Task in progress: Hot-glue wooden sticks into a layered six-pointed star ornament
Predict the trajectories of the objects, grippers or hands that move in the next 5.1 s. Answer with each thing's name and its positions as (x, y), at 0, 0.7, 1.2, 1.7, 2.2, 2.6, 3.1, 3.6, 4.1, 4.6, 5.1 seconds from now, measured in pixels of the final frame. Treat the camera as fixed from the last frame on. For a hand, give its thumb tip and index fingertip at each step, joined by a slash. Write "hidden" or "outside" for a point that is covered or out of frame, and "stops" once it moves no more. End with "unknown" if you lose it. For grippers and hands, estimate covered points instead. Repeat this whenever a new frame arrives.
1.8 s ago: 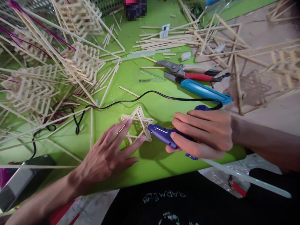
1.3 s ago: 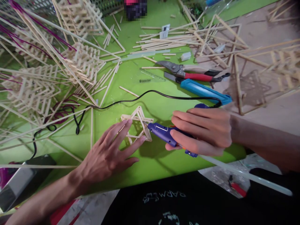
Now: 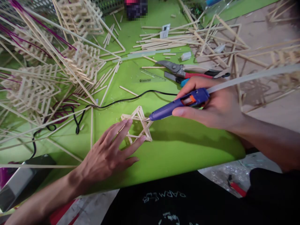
blue hot glue gun: (177, 106) (160, 94) (156, 96) stops
right hand: (171, 109)/(180, 102) (151, 94)/(162, 94) (147, 100)/(159, 96) (145, 100)/(159, 99) (146, 99)/(158, 98) (145, 98)/(160, 97) (145, 99)/(160, 97) (145, 98)/(160, 95) (145, 98)/(161, 94) stops

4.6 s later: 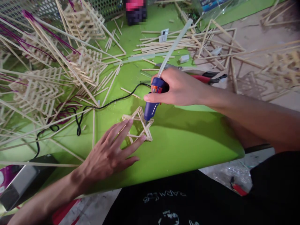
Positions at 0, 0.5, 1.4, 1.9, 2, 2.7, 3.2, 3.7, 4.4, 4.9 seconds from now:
blue hot glue gun: (155, 97) (155, 96) (156, 97) (156, 97) (155, 98) (166, 103) (178, 110) (181, 118) (182, 108) (183, 106)
left hand: (135, 155)/(145, 138) (135, 155)/(145, 138) (135, 155)/(144, 138) (135, 155)/(145, 138) (135, 155)/(145, 138) (135, 154)/(144, 138) (135, 154)/(144, 138) (135, 156)/(144, 138) (135, 156)/(145, 139) (133, 149)/(133, 123)
right hand: (145, 99)/(161, 94) (145, 98)/(162, 94) (145, 99)/(161, 95) (146, 99)/(160, 95) (146, 100)/(160, 95) (155, 110)/(168, 101) (170, 119)/(171, 104) (174, 125)/(172, 114) (176, 113)/(175, 105) (177, 111)/(178, 103)

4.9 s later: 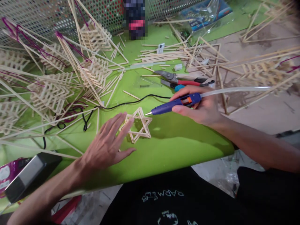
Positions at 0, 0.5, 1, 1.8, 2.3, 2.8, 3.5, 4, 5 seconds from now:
blue hot glue gun: (176, 104) (174, 105) (175, 101) (179, 93) stops
layered wooden six-pointed star: (138, 125) (136, 127) (138, 130) (140, 130) (138, 129) (134, 127) (132, 129) (132, 129) (129, 133)
left hand: (133, 145)/(134, 120) (136, 144)/(126, 113) (132, 140)/(131, 117) (131, 142)/(123, 115) (129, 141)/(116, 111) (123, 143)/(112, 134) (114, 140)/(109, 138) (119, 141)/(113, 147) (126, 142)/(107, 113)
right hand: (171, 108)/(172, 102) (169, 108)/(169, 101) (170, 104)/(171, 97) (174, 98)/(175, 90) (173, 98)/(174, 89) (174, 96)/(174, 89) (173, 97)/(173, 88) stops

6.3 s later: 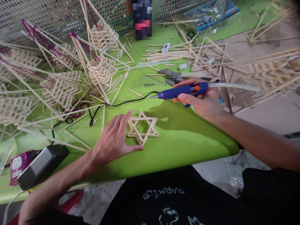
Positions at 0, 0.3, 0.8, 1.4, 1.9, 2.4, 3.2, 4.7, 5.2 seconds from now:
blue hot glue gun: (182, 92) (181, 96) (181, 107) (175, 130) (172, 134) (169, 136) (169, 137) (179, 109) (179, 114)
layered wooden six-pointed star: (142, 128) (141, 128) (140, 126) (137, 121) (138, 123) (140, 123) (140, 124) (140, 122) (139, 119)
left hand: (143, 148)/(132, 110) (140, 145)/(135, 112) (136, 137)/(129, 109) (135, 132)/(124, 106) (135, 133)/(127, 109) (136, 134)/(128, 109) (135, 134)/(129, 109) (134, 132)/(127, 108) (131, 131)/(124, 108)
right hand: (179, 95)/(176, 87) (178, 99)/(175, 89) (173, 115)/(173, 96) (176, 127)/(167, 134) (171, 142)/(170, 127) (167, 146)/(166, 132) (167, 144)/(167, 133) (177, 111)/(172, 102) (176, 115)/(171, 106)

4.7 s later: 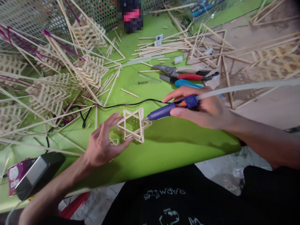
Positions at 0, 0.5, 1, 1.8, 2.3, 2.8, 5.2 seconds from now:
blue hot glue gun: (172, 109) (172, 115) (173, 118) (172, 119) (174, 120) (181, 124) hidden
left hand: (129, 135)/(118, 111) (126, 134)/(113, 113) (123, 134)/(116, 117) (120, 145)/(113, 153) (121, 146)/(114, 154) (121, 147)/(115, 152) (129, 139)/(112, 116)
right hand: (170, 112)/(166, 102) (169, 117)/(164, 107) (170, 121)/(166, 109) (168, 120)/(166, 110) (169, 124)/(169, 114) (172, 132)/(172, 115) unknown

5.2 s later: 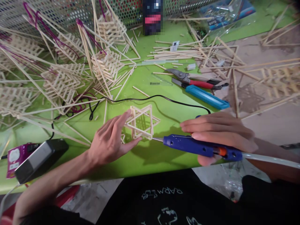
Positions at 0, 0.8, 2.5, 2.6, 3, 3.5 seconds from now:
blue hot glue gun: hidden (195, 145) (194, 146) (195, 142) (198, 127) (196, 105)
left hand: (138, 135)/(130, 110) (136, 135)/(136, 108) (123, 134)/(130, 149) (127, 133)/(129, 136) (132, 133)/(125, 112) (142, 139)/(132, 108)

